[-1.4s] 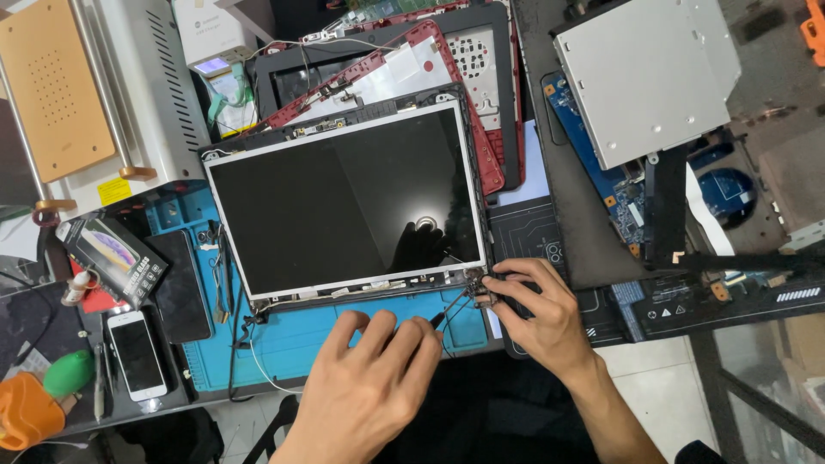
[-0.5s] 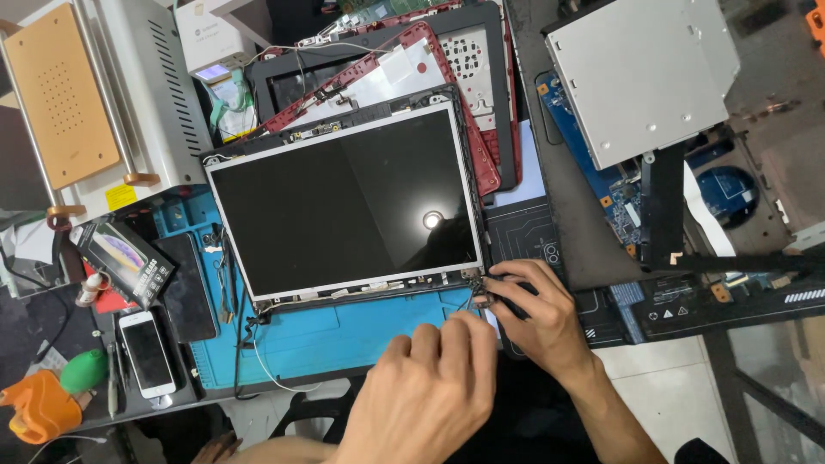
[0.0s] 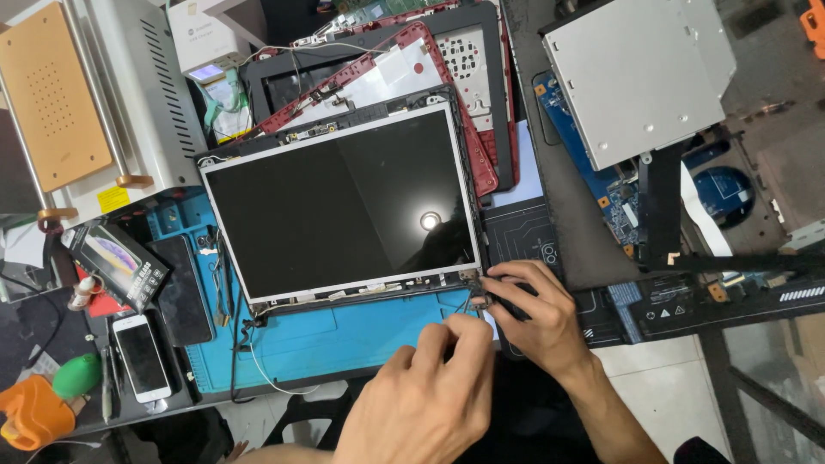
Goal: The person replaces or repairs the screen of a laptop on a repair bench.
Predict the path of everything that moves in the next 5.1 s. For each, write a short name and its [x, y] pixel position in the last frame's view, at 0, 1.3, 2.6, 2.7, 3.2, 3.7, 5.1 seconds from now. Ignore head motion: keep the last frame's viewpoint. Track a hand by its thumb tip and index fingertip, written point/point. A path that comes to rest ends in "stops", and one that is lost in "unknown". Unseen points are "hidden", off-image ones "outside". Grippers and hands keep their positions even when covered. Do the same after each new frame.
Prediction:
black-handled screwdriver: [465, 312] [446, 315] [405, 316] [404, 318] [425, 319] hidden [409, 304]
left hand: [479, 355]/[451, 341] [425, 353]/[418, 333] [405, 334]/[380, 333] [402, 335]/[379, 332] [435, 338]/[400, 354] [458, 348]/[455, 331] [410, 326]/[385, 322]

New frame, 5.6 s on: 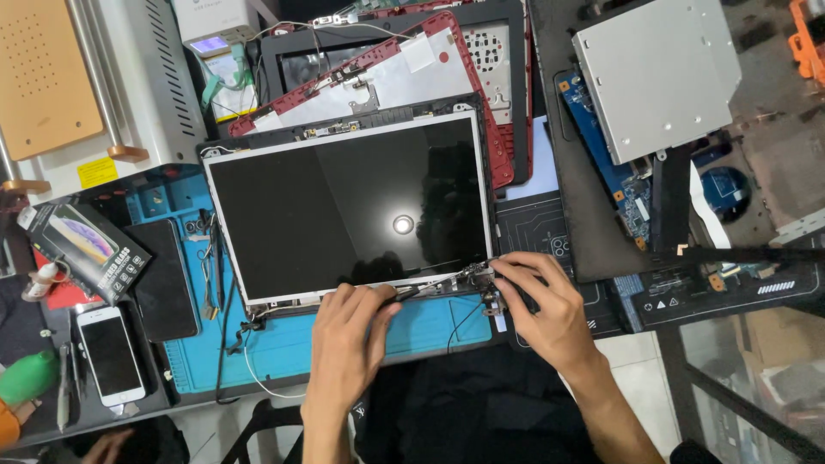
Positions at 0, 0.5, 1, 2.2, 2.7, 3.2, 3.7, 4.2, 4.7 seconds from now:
left hand: [396, 306]/[389, 295] [410, 313]/[404, 304] [401, 308]/[400, 299] [387, 312]/[380, 304] stops
right hand: [498, 284]/[494, 261] [502, 279]/[510, 274] [499, 283]/[503, 271] [465, 290]/[473, 261] [467, 285]/[467, 269] [467, 282]/[472, 271] [468, 280]/[472, 274] [472, 279]/[474, 273] [494, 258]/[492, 254]

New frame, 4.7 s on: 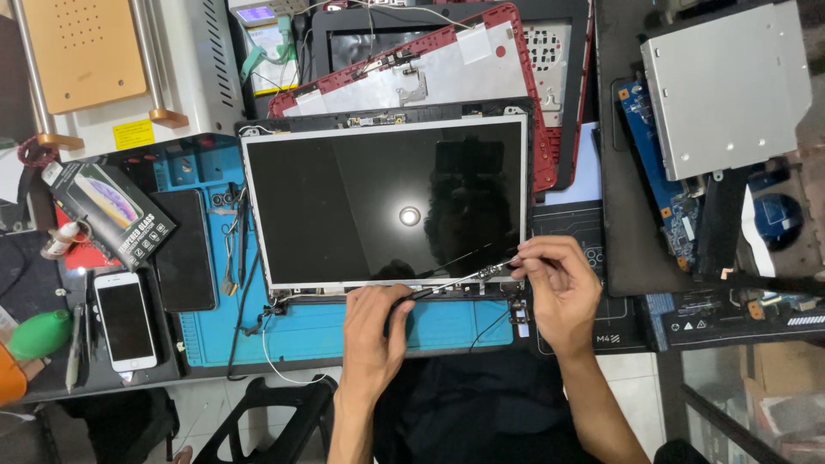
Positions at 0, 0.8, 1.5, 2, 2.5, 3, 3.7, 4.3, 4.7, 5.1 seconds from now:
black-handled screwdriver: [421, 294] [420, 294] [416, 298] [457, 330] [490, 330] [503, 323] [509, 323] [514, 324] stops
left hand: [410, 301]/[408, 292] [408, 302]/[406, 293] [407, 305]/[401, 294] [450, 353]/[441, 332] [472, 366]/[478, 349] [503, 353]/[476, 342] [514, 362]/[515, 332] [519, 363]/[490, 354] [524, 360]/[500, 346] [527, 368]/[504, 348]
right hand: [526, 257]/[525, 252] [518, 258]/[515, 253] [533, 253]/[514, 237] [540, 248]/[519, 237] stops

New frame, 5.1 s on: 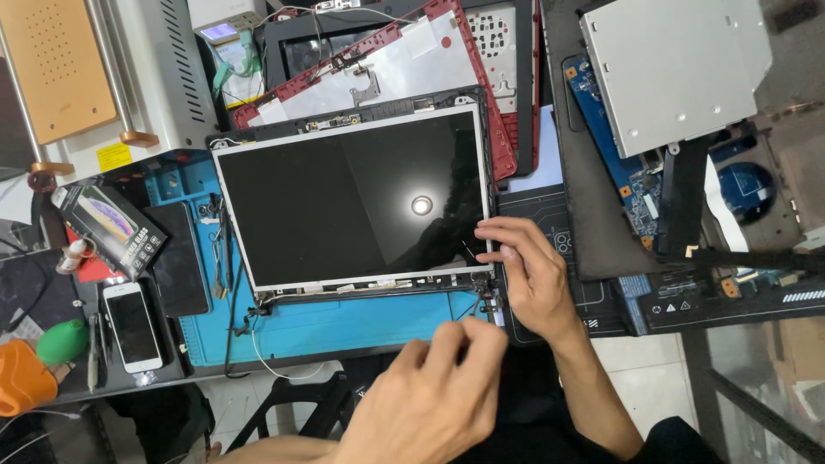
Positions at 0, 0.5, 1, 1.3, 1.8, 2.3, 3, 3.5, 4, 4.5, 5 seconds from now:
laptop screen assembly: [353, 201] [353, 201] [353, 201] [353, 201] [353, 201] [353, 201] [353, 201] [353, 201] [353, 201] [364, 213] [370, 214]
black-handled screwdriver: [472, 317] [473, 320] [470, 308] [473, 316] [419, 311] [371, 306] [242, 295] [222, 293] [230, 289] [223, 285] [223, 285]
left hand: [480, 364]/[457, 345] [493, 374]/[482, 348] [464, 366]/[462, 330] [483, 374]/[477, 344] [492, 375]/[482, 353] [358, 322]/[344, 318] [238, 322]/[243, 317] [223, 317]/[218, 315] [233, 310]/[228, 316] [267, 294]/[258, 288] [275, 292]/[257, 282]
right hand: [507, 240]/[481, 231] [506, 241]/[481, 232] [506, 242]/[480, 233] [506, 242]/[480, 233] [509, 241]/[484, 231] [507, 247]/[485, 234] [474, 269]/[467, 238] [476, 265]/[470, 238] [476, 263]/[471, 238] [483, 258]/[494, 225] [492, 257]/[512, 207]

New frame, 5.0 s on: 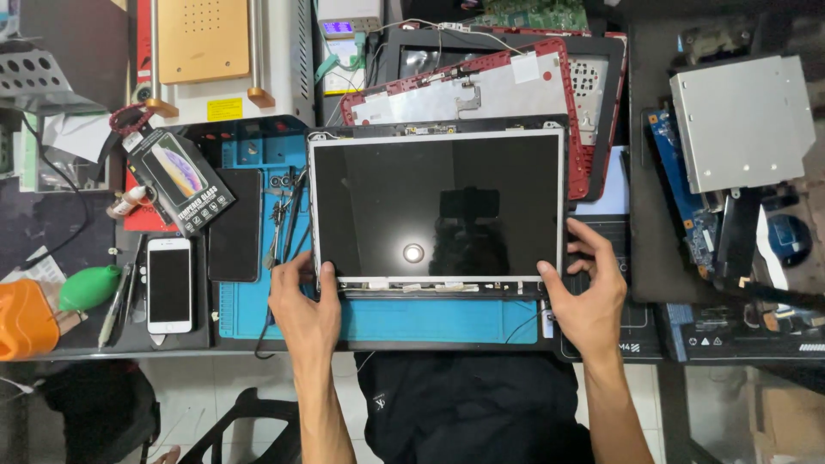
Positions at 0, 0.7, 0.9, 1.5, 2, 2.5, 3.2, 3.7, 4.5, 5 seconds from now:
laptop screen assembly: [438, 209] [447, 177] [445, 176] [446, 176] [446, 176] [445, 176] [444, 179] stops
left hand: [326, 265]/[309, 253] [332, 239]/[316, 225] [329, 240]/[316, 223] [328, 239]/[317, 220] [327, 238]/[316, 220] [328, 238]/[316, 216] [355, 267]/[313, 221] [347, 272]/[333, 256] [335, 278]/[336, 255] [334, 289]/[333, 263]
right hand: [543, 266]/[572, 223] [554, 234]/[568, 204] [553, 233]/[564, 205] [555, 232]/[562, 208] [553, 232]/[562, 209] [554, 232]/[562, 210] [559, 233]/[574, 205] [547, 231]/[549, 227] [558, 281]/[555, 265] [569, 288]/[567, 283]

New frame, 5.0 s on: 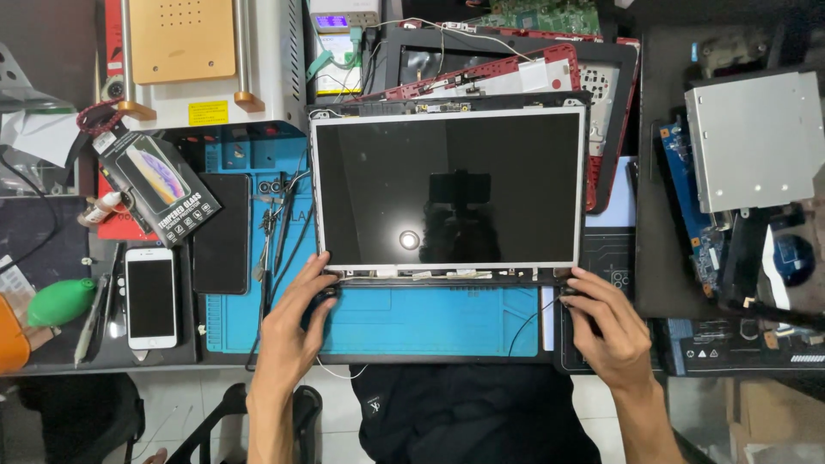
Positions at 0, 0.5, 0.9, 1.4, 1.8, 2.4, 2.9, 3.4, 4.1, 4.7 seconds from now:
left hand: [333, 301]/[332, 274] [326, 293]/[329, 277] [325, 288]/[326, 278] [326, 287]/[328, 277] [326, 287]/[328, 277] [325, 287]/[327, 276] [324, 288]/[326, 277] [325, 286]/[327, 276] [325, 287]/[327, 275] [328, 295]/[325, 276]
right hand: [574, 298]/[573, 294] [570, 299]/[571, 280] [572, 301]/[569, 285] [572, 302]/[595, 283] [572, 299]/[594, 284] [572, 297]/[589, 281] [568, 296]/[589, 280] [566, 295]/[591, 278] [560, 297]/[576, 279] [562, 296]/[576, 279]

